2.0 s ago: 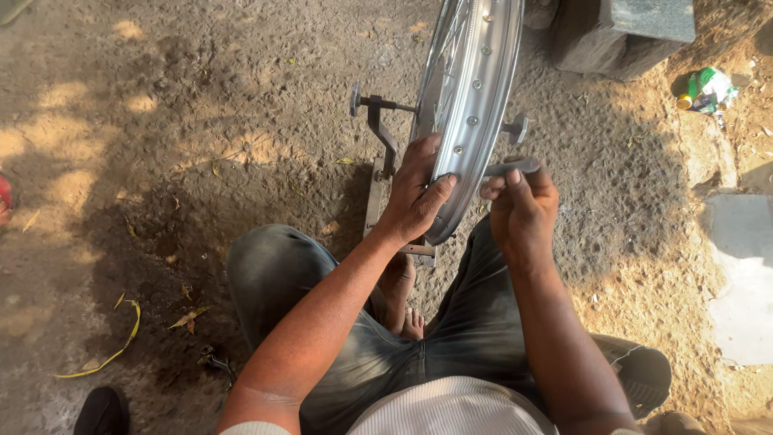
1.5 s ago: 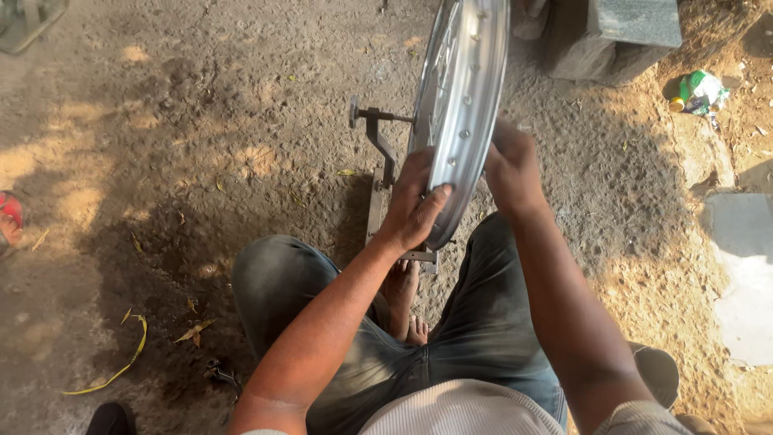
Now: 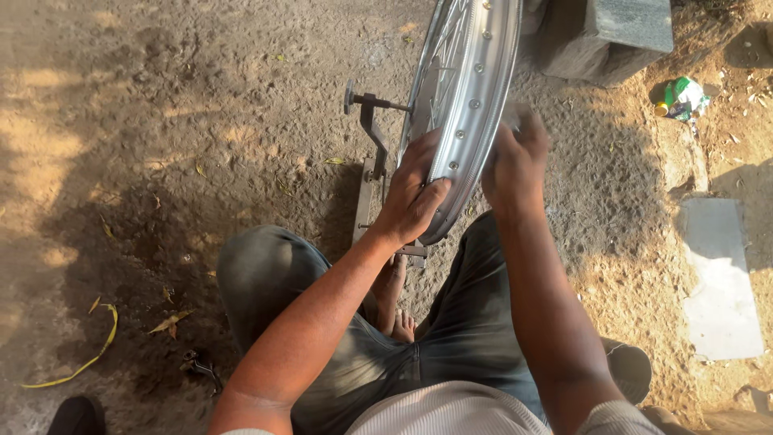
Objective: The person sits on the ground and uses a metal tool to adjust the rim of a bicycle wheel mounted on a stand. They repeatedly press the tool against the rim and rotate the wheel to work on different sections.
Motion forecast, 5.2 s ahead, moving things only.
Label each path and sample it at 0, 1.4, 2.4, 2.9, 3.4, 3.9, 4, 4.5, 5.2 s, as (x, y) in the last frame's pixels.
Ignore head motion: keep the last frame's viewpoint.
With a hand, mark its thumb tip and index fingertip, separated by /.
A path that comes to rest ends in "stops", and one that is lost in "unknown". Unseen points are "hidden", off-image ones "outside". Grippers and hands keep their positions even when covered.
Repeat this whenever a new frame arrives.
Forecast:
silver spoked wheel: (466, 109) (472, 105) (472, 103) (468, 101) (469, 112) (476, 113) (474, 114) (474, 112) (458, 144)
small flat metal spoke wrench: hidden (522, 161) hidden hidden (505, 163) (504, 170) (504, 172) (504, 180) (503, 181)
left hand: (447, 177)/(457, 148) (462, 177)/(450, 150) (462, 177)/(460, 161) (458, 171)/(455, 167) (461, 180)/(454, 175) (461, 175)/(455, 174) (460, 178)/(456, 175) (462, 177)/(454, 179) (456, 169)/(448, 169)
right hand: (491, 116)/(495, 109) (511, 161)/(510, 159) (503, 146)/(503, 144) (474, 176)/(463, 190) (483, 167)/(503, 167) (454, 190)/(444, 214) (449, 194)/(446, 214) (473, 175)/(488, 165) (494, 170)/(496, 170)

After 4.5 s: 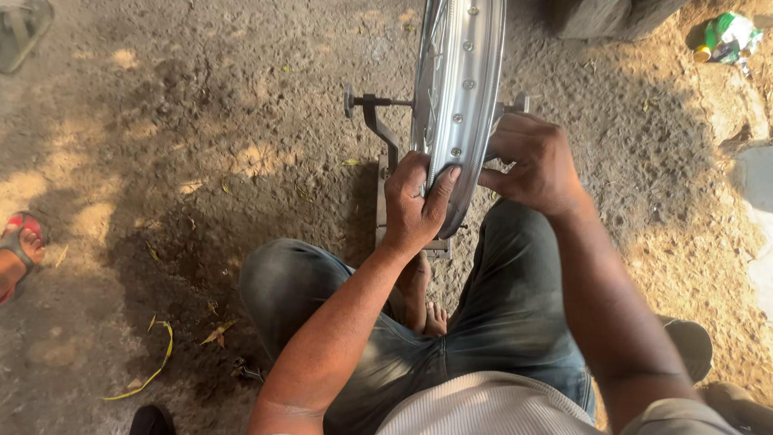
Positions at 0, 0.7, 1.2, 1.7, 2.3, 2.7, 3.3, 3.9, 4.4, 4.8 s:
silver spoked wheel: (457, 103) (448, 136) (461, 121) (459, 85) (453, 79) (454, 85) (423, 91) (416, 105) stops
left hand: (453, 170)/(447, 172) (448, 162)/(442, 163) (459, 151)/(461, 154) (451, 165)/(455, 128) (466, 161)/(456, 144) (463, 156)/(455, 144) (468, 145)/(472, 122) (471, 144)/(475, 118) (482, 134)/(475, 120) (486, 140)/(477, 112)
right hand: (466, 166)/(480, 153) (489, 156)/(492, 157) (468, 190)/(462, 180) (488, 172)/(488, 177) (479, 161)/(474, 169) (481, 153)/(477, 160) (481, 133)/(465, 127) (490, 67)/(507, 55) (500, 125)/(496, 112) (488, 132)/(478, 119)

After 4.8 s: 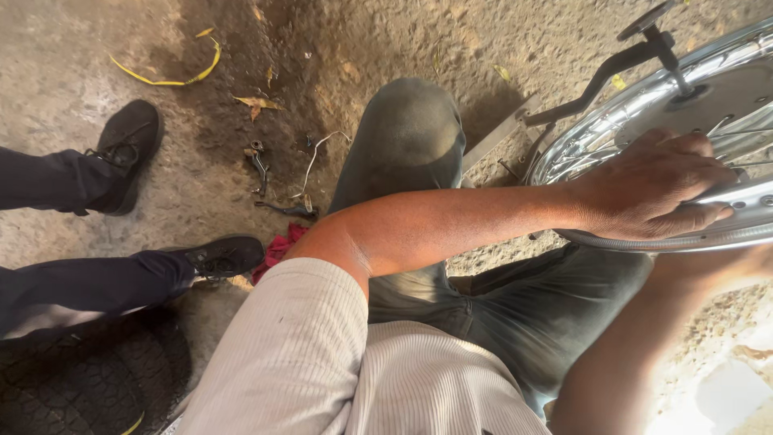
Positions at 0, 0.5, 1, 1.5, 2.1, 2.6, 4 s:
silver spoked wheel: (688, 127) (690, 134) (700, 136) (702, 151) (695, 177) (736, 171) (762, 155)
left hand: (715, 219)/(727, 188) (712, 216)/(727, 162) (703, 220)/(694, 208) (705, 227)/(716, 195) (692, 207)/(696, 184) (681, 202)/(682, 193) (691, 208)/(692, 186)
right hand: (716, 214)/(706, 192) (704, 231)/(679, 235) (705, 239)/(703, 230) (676, 256)/(677, 248) outside (675, 246)/(673, 253) (751, 182)/(762, 177)

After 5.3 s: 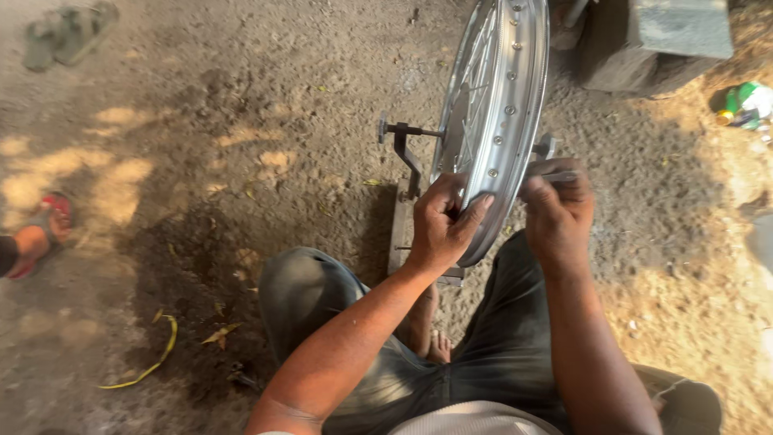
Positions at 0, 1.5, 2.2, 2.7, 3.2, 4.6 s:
silver spoked wheel: (493, 121) (494, 133) (490, 126) (479, 132) (477, 134) (481, 118)
small flat metal spoke wrench: (556, 178) hidden hidden (520, 189) (513, 192) hidden
left hand: (486, 197)/(480, 185) (485, 201)/(480, 197) (481, 201)/(471, 202) (473, 198)/(468, 203) (468, 199)/(462, 203) (473, 195)/(469, 201)
right hand: (537, 182)/(542, 173) (508, 195)/(508, 175) (502, 197)/(510, 185) (491, 198)/(495, 183) (487, 197)/(494, 184) (484, 207)/(483, 192)

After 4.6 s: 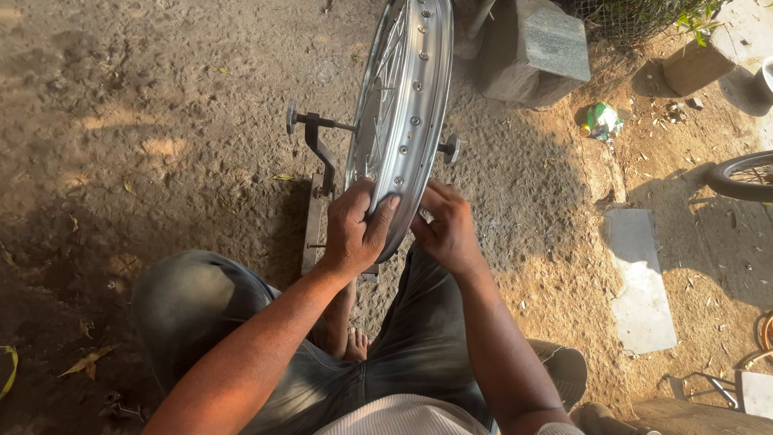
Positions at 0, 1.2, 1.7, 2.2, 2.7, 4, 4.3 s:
silver spoked wheel: (401, 121) (401, 141) (372, 229) stops
small flat metal spoke wrench: hidden hidden hidden (417, 176) (385, 220) (370, 227) (372, 227)
left hand: (394, 199)/(391, 205) (429, 69)/(412, 75) (311, 254)/(334, 229) (326, 251)/(335, 224) (329, 245)/(336, 225) (346, 259)/(329, 239) (341, 261)/(327, 244)
right hand: (405, 211)/(404, 195) (424, 175)/(423, 155) (416, 179)/(429, 150) (412, 186)/(411, 177) (382, 227)/(390, 224) (375, 240)/(377, 225) (375, 237)/(375, 227)

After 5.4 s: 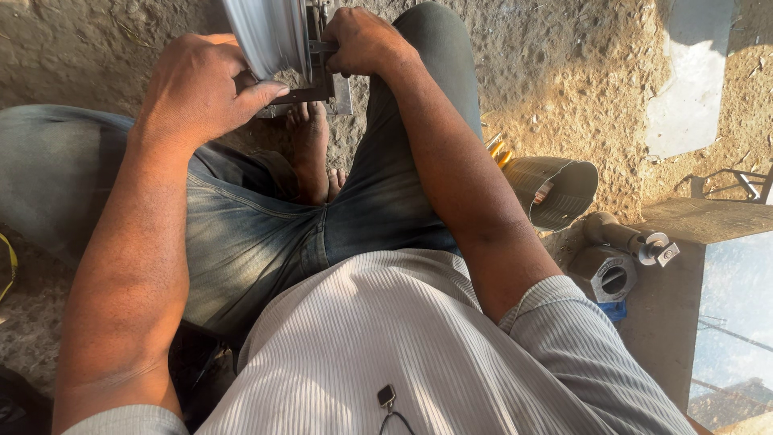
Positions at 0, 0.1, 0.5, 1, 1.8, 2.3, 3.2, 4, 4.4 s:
silver spoked wheel: (269, 36) (269, 36) (269, 36) (269, 36) (267, 36) (283, 35) (289, 41) (262, 29) (279, 14)
left hand: (280, 91)/(256, 75) (281, 91)/(255, 76) (280, 88)/(258, 78) (282, 91)/(250, 82) (281, 86)/(266, 79) (247, 39)/outside (266, 46)/(248, 22) (278, 85)/(272, 70) (276, 82)/(267, 68)

